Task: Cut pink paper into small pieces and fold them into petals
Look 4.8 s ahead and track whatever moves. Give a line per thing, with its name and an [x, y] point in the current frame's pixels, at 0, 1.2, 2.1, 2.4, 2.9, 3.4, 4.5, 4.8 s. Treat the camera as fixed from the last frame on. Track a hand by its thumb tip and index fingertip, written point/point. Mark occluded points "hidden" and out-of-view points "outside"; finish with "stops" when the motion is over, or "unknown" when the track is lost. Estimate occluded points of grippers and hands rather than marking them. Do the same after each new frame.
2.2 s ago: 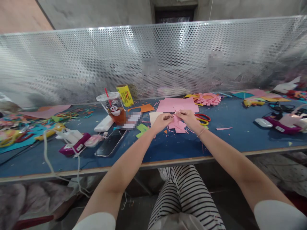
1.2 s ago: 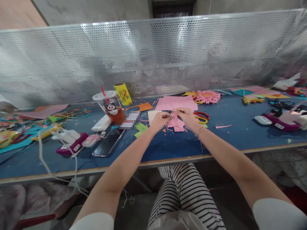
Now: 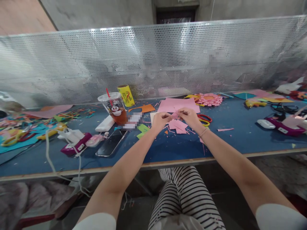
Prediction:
left hand: [173, 117]/[172, 118] [173, 118]/[170, 111] [168, 113]/[168, 111] [170, 116]/[168, 111] [171, 115]/[170, 110] [175, 119]/[173, 114] [173, 117]/[170, 114] [173, 117]/[170, 116]

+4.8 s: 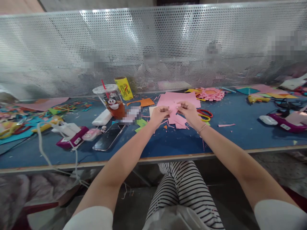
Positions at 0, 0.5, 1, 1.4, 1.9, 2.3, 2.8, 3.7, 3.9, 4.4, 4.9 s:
red and yellow scissors: [201, 114] [201, 114] [201, 114] [201, 114] [201, 114] [201, 114] [201, 114] [201, 114] [201, 114] [201, 114] [194, 112]
left hand: [173, 111]/[170, 110] [172, 110]/[170, 111] [172, 110]/[170, 110] [172, 110]/[170, 110] [171, 109]/[169, 109] [171, 108]/[169, 109] [170, 107]/[168, 108] [172, 109]/[170, 110] [172, 109]/[169, 110] [165, 103]/[166, 110] [170, 113]/[166, 110]
right hand: [177, 108]/[177, 104] [177, 108]/[177, 104] [172, 112]/[177, 113] [172, 111]/[178, 114] [171, 114]/[174, 112] [171, 116]/[174, 112] [170, 117]/[173, 114] [175, 107]/[177, 112] [176, 107]/[177, 111] [177, 111]/[174, 110] [195, 114]/[200, 111]

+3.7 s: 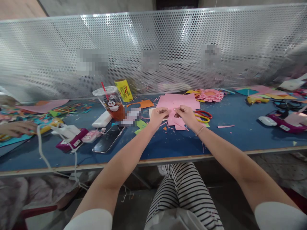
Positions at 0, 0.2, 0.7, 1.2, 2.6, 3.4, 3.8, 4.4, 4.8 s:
red and yellow scissors: [200, 115] [200, 115] [200, 115] [194, 114] [190, 103] [185, 106] stops
left hand: [171, 111]/[169, 112] [171, 111]/[168, 112] [164, 104]/[165, 112] [170, 115]/[166, 112] [171, 113]/[170, 104] [176, 115]/[173, 118] [172, 111]/[171, 112] stops
right hand: [174, 109]/[176, 113] [176, 108]/[177, 112] [176, 112]/[173, 111] [194, 115]/[200, 112] [180, 109]/[184, 108] [174, 112]/[181, 111] stops

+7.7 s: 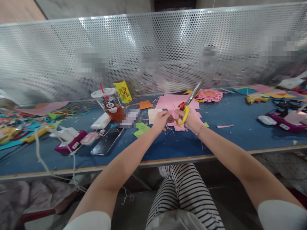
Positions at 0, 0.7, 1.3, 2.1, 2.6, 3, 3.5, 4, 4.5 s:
left hand: [173, 111]/[172, 117] [170, 110]/[168, 115] [169, 110]/[169, 110] [170, 110]/[170, 109] [168, 109]/[168, 109] [168, 108]/[168, 109] [172, 111]/[171, 112] [178, 116]/[173, 118] [170, 110]/[169, 115]

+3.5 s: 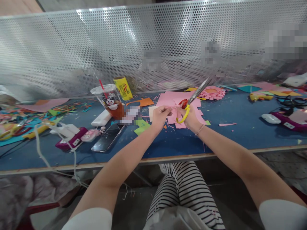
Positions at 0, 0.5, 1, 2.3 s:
small pink paper square: [175, 111] [178, 111] [174, 112] [153, 100]
red and yellow scissors: [188, 103] [189, 103] [188, 103] [177, 108]
left hand: [173, 108]/[172, 110] [178, 114]/[173, 115] [171, 107]/[170, 112] [158, 101]/[155, 101]
right hand: [177, 106]/[183, 108] [178, 105]/[184, 108] [176, 107]/[183, 107] [172, 113]/[179, 111]

